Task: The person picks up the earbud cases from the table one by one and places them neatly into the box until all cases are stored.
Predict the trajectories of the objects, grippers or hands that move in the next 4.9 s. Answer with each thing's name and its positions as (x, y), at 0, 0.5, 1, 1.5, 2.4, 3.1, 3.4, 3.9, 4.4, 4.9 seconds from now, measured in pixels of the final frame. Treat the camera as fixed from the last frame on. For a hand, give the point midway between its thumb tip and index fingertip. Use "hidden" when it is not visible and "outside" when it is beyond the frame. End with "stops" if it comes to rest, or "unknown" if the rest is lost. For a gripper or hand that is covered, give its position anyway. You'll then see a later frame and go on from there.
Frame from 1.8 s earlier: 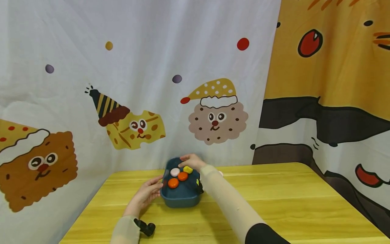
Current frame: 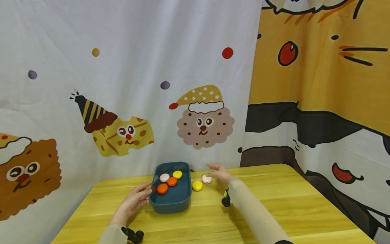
pale pink round earbud case: (207, 179) (207, 179) (207, 178) (207, 178) (207, 178) (210, 174) (212, 171) (214, 167) (213, 164) (212, 161)
right hand: (208, 171) (208, 176) (207, 177) (206, 178) (206, 178) (210, 175) (211, 172) (213, 168) (212, 164) (212, 162)

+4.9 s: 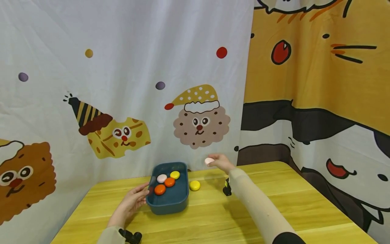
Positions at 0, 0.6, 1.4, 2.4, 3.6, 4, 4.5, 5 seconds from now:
pale pink round earbud case: (209, 161) (208, 158) hidden (200, 155) (192, 159) (188, 160) (185, 161) (183, 162)

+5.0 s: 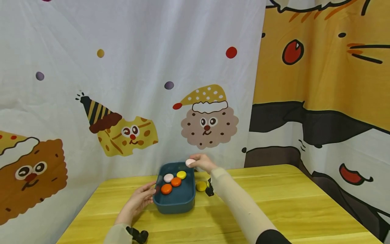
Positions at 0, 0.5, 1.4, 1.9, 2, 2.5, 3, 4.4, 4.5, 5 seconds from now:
pale pink round earbud case: (190, 163) (188, 163) (187, 163) (184, 163) (183, 164) (182, 164) (182, 164) (182, 197) stops
right hand: (189, 162) (187, 163) (186, 162) (183, 163) (183, 163) (182, 164) (181, 164) (186, 163) (188, 163) (196, 168)

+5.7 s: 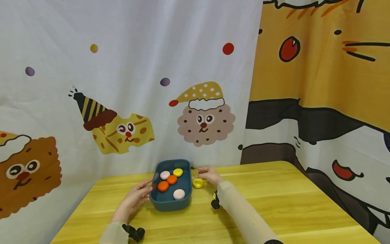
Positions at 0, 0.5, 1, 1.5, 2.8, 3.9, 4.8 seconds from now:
yellow round earbud case: (197, 183) (197, 183) (197, 183) (198, 183) (203, 177) (206, 170) (208, 165)
right hand: (198, 174) (197, 177) (196, 180) (196, 182) (203, 177) (205, 170) (207, 166)

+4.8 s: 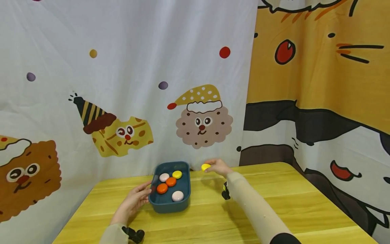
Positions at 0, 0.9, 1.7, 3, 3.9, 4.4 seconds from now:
yellow round earbud case: (206, 167) (206, 166) (205, 162) (199, 158) (191, 161) (186, 163)
right hand: (206, 168) (205, 167) (204, 162) (199, 159) (191, 162) (186, 163)

